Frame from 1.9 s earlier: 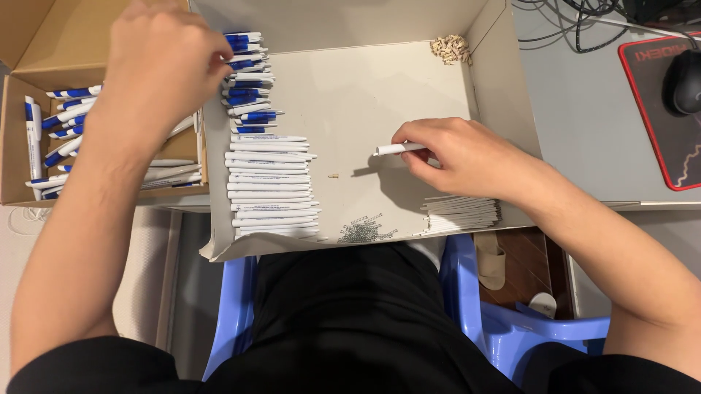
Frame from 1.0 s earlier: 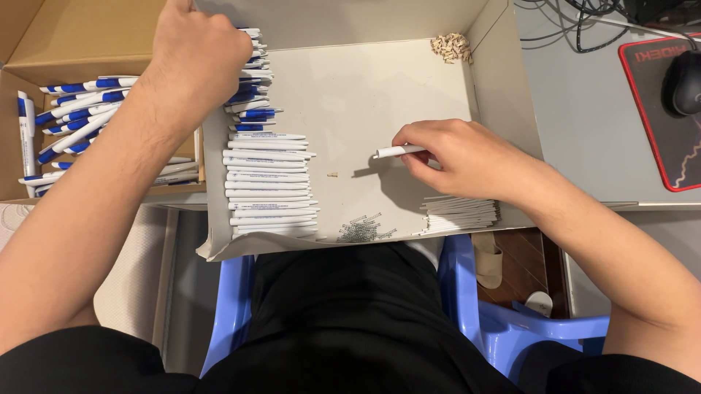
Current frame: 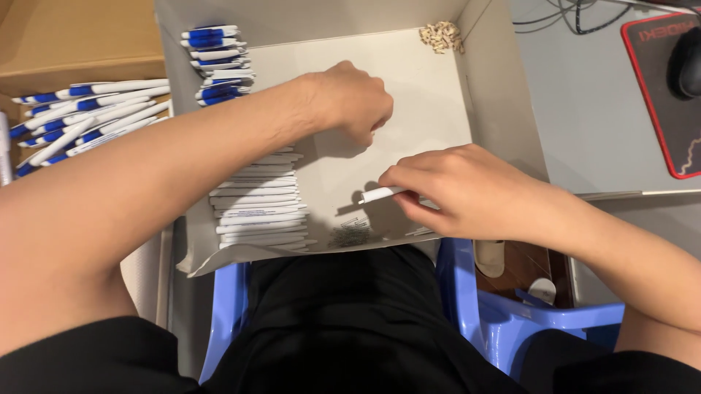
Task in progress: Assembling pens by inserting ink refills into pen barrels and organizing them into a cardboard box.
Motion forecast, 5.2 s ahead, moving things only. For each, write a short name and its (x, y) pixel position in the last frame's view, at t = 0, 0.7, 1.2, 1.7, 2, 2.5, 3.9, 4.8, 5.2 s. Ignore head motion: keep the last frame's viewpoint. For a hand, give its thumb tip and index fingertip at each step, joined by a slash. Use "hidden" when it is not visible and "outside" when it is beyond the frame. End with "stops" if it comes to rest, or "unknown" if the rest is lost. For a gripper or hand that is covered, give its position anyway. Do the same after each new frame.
white pen barrel: (394, 190) (395, 198) (394, 147) (382, 134) (402, 127) (434, 112) (274, 160) hidden hidden
thin white ink refill: hidden hidden hidden (336, 143) (321, 140) (298, 137) (263, 98) (301, 118) (302, 132)
small metal spring: hidden hidden hidden hidden hidden (326, 138) (287, 83) (361, 117) hidden
right hand: (403, 196)/(392, 193) (404, 198)/(392, 192) (402, 152)/(390, 135) (374, 135)/(371, 119) (386, 132)/(385, 112) (425, 123)/(416, 104) (264, 166)/(261, 159) (365, 114)/(371, 124) (360, 192)/(376, 190)

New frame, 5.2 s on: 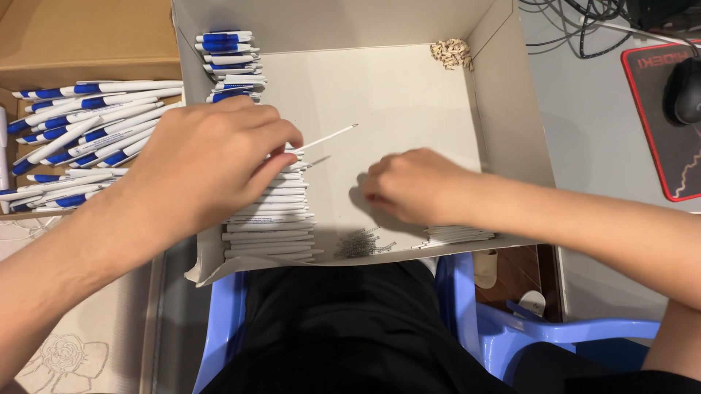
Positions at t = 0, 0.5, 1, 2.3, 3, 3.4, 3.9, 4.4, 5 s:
thin white ink refill: (320, 141) (333, 156) (357, 175) hidden hidden hidden hidden hidden hidden
white pen barrel with printed text: (70, 136) (70, 136) (70, 136) (80, 119) (372, 143) (377, 140) (377, 146) (377, 155) (375, 167)
blue and white pen top with clip: (26, 164) (26, 164) (26, 164) hidden hidden (326, 139) (332, 150) (335, 160) (332, 172)
left hand: (287, 155)/(286, 149) (307, 164)/(304, 161) (346, 180)/(342, 157) (73, 129)/(63, 127) (351, 149)/(349, 124) (319, 146)/(319, 135) (328, 160)/(336, 143) (334, 169)/(343, 147) (332, 177)/(341, 173)
right hand: (370, 202)/(385, 201) (379, 228)/(358, 221) (373, 176)/(370, 167) (497, 190)/(480, 206) (382, 161)/(366, 122) (409, 134)/(397, 140) (400, 138)/(391, 143) (400, 148)/(396, 155) (398, 163)/(406, 171)

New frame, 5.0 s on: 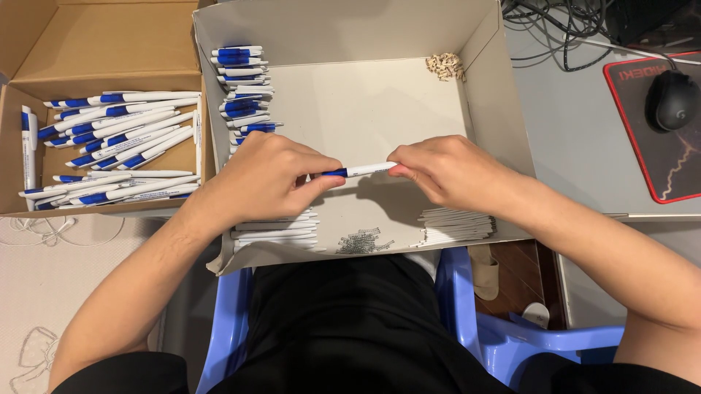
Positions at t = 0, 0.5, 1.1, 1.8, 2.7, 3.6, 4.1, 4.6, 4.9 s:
left hand: (335, 178)/(344, 176) (346, 194)/(344, 171) (335, 175)/(335, 169) (337, 178)/(334, 176) (338, 179)/(336, 177) stops
right hand: (397, 167)/(404, 175) (394, 164)/(406, 173) (396, 166)/(396, 167) (395, 168)/(393, 164) (394, 173)/(391, 163) (392, 172)/(390, 166) stops

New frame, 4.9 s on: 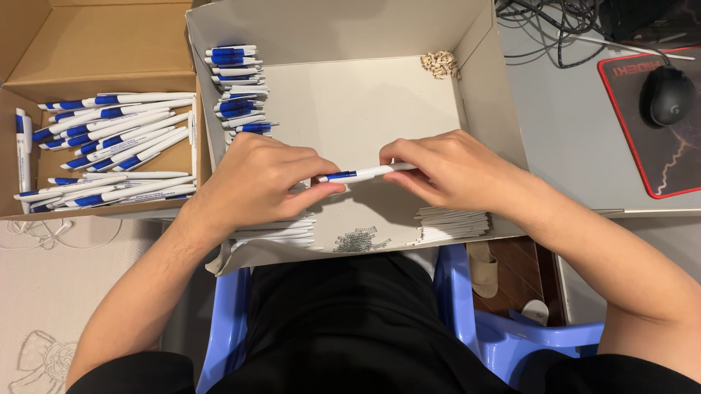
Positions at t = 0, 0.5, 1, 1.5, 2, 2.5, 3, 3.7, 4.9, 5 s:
white pen barrel with printed text: (383, 170) (387, 165) (403, 160) (410, 139) (412, 186) (431, 161) hidden hidden (405, 131) (406, 131)
blue and white pen top with clip: (340, 176) (341, 169) (332, 164) (327, 144) (367, 152) (276, 73) hidden hidden hidden hidden
left hand: (339, 181)/(332, 179) (332, 172)/(331, 176) (326, 172)/(340, 159) (324, 150)/(327, 135) (313, 133)/(354, 141) (272, 84)/(269, 67) (235, 81)/(214, 74) (232, 80)/(222, 82) (221, 85)/(230, 84) (234, 90)/(228, 79)
right hand: (392, 173)/(388, 168) (394, 171)/(393, 161) (402, 167)/(400, 163) (406, 139)/(421, 169) (390, 145)/(358, 189) (407, 145)/(410, 169) (419, 53)/(422, 91) (443, 41)/(444, 73) (392, 134)/(403, 147) (391, 136)/(401, 145)

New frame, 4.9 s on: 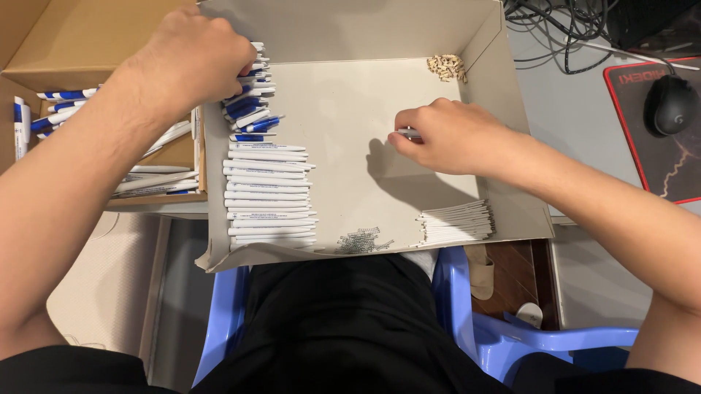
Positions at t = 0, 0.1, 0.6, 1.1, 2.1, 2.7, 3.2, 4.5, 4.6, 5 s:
white pen barrel with printed text: (410, 132) (410, 132) (386, 130) (391, 140) (399, 144) (390, 146) (401, 150) (439, 129) (441, 129) (437, 134)
blue and white pen top with clip: (264, 125) (264, 125) (278, 120) (292, 116) hidden hidden hidden hidden hidden hidden
thin white ink refill: hidden hidden (362, 135) (362, 140) (371, 145) (364, 149) (350, 150) (443, 187) (446, 195) (458, 203)
left hand: (223, 79)/(233, 78) (237, 85)/(231, 73) (322, 133)/(315, 123) (290, 122)/(272, 110) (211, 77)/(219, 85) (346, 151)/(341, 154) (310, 152)/(306, 156) (394, 177)/(397, 191) (407, 189)/(411, 194) (428, 213)/(427, 207)
right hand: (397, 135)/(407, 148) (396, 136)/(405, 146) (377, 139)/(396, 137) (385, 141)/(405, 152) (394, 147)/(414, 156) (384, 149)/(405, 156) (397, 152)/(418, 163) (429, 134)/(428, 136) (430, 135)/(431, 140) (426, 138)/(430, 144)

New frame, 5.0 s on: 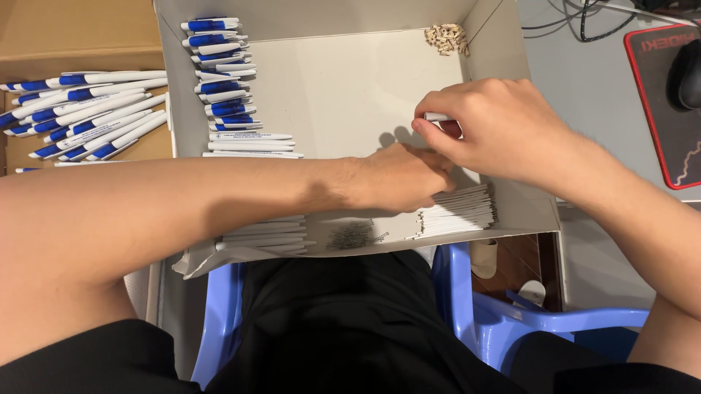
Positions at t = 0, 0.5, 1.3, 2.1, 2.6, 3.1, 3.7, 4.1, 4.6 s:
white pen barrel with printed text: (437, 117) (426, 121) (380, 128) (374, 131) (380, 128) (332, 126) (241, 131) (237, 135) (230, 137)
small metal spring: hidden hidden (341, 146) (367, 219) hidden hidden hidden hidden hidden
left hand: (429, 201)/(427, 195) (379, 164)/(383, 146) (328, 151)/(336, 158) (358, 209)/(350, 209) (318, 198)/(330, 209) (162, 116)/(163, 109) (102, 152)/(96, 141) (116, 174)/(117, 169) (107, 176)/(109, 169)
right hand: (424, 123)/(429, 128) (434, 126)/(412, 106) (387, 130)/(380, 118) (424, 127)/(373, 121) (402, 135)/(385, 119) (343, 133)/(335, 121) (250, 126)/(262, 133) (244, 136)/(249, 145) (255, 134)/(231, 130)

